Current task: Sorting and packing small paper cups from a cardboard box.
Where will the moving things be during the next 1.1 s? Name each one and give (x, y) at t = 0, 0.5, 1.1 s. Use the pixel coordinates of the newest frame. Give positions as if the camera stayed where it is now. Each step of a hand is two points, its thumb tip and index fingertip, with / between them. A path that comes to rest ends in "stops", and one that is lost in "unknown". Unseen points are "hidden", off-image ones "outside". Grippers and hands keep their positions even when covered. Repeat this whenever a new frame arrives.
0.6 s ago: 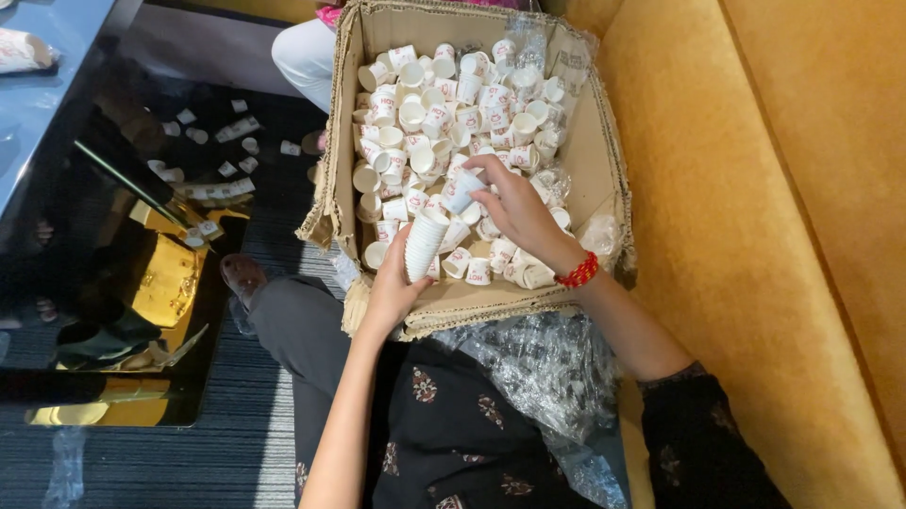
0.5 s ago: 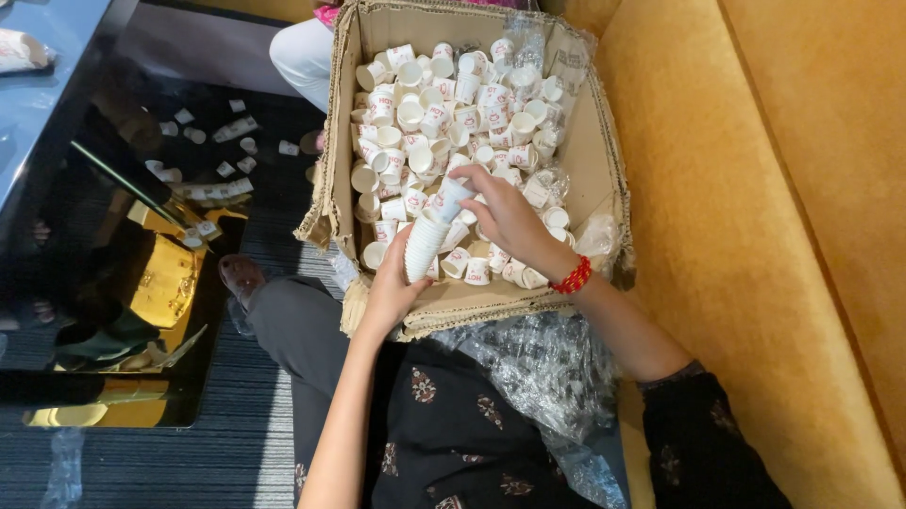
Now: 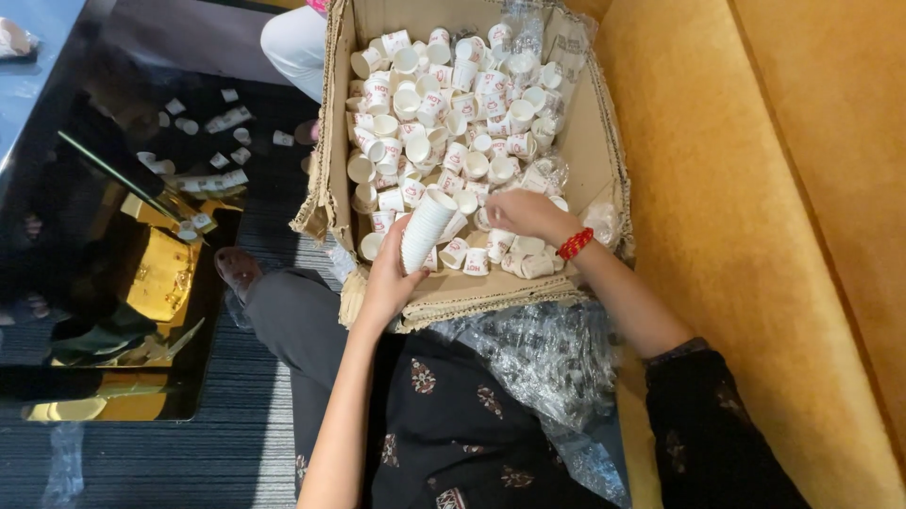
small white paper cup: hidden (513, 227) (456, 201)
right hand: (500, 224)/(494, 221) (516, 209)/(509, 209) (461, 193)/(457, 186)

